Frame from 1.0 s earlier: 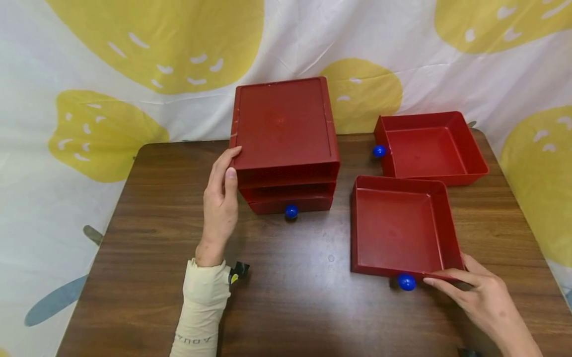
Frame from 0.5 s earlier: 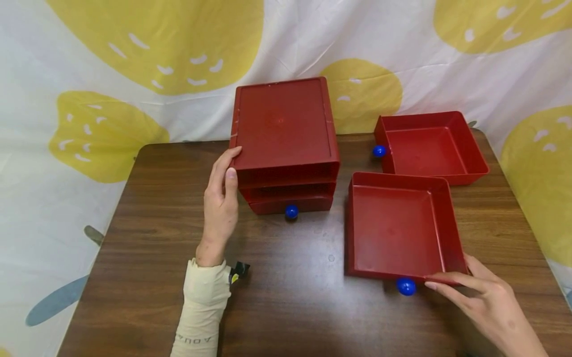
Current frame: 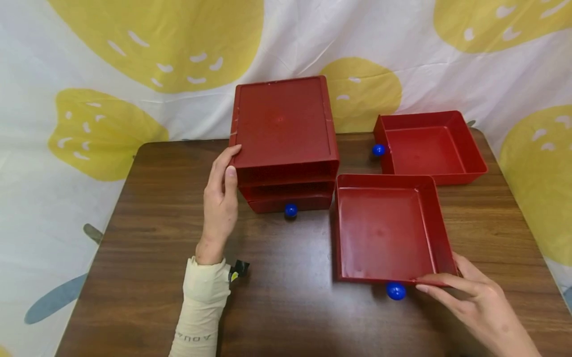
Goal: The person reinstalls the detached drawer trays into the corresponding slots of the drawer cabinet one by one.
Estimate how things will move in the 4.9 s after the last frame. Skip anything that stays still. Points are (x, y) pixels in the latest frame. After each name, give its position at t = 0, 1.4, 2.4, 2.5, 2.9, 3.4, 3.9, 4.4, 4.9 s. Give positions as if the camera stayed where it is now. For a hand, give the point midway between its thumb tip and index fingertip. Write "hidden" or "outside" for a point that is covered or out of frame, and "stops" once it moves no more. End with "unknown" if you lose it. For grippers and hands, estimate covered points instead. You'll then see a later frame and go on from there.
red drawer tray with blue knob: (391, 230) (385, 248) (339, 254) (333, 254) (320, 255) (305, 260) (300, 252) (296, 251) (295, 250)
right hand: (415, 279) (421, 306) (376, 301) (371, 300) (355, 296) (341, 297) (335, 292) (329, 291) (328, 291)

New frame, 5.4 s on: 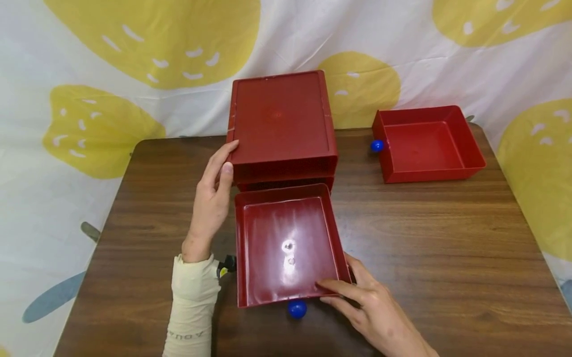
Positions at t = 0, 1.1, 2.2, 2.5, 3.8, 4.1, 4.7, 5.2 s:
red drawer tray with blue knob: (289, 245) (288, 227) (286, 212) (285, 209) (286, 203) (286, 202) stops
right hand: (322, 284) (318, 264) (313, 240) (313, 234) (323, 206) (322, 201) (319, 196) (319, 190)

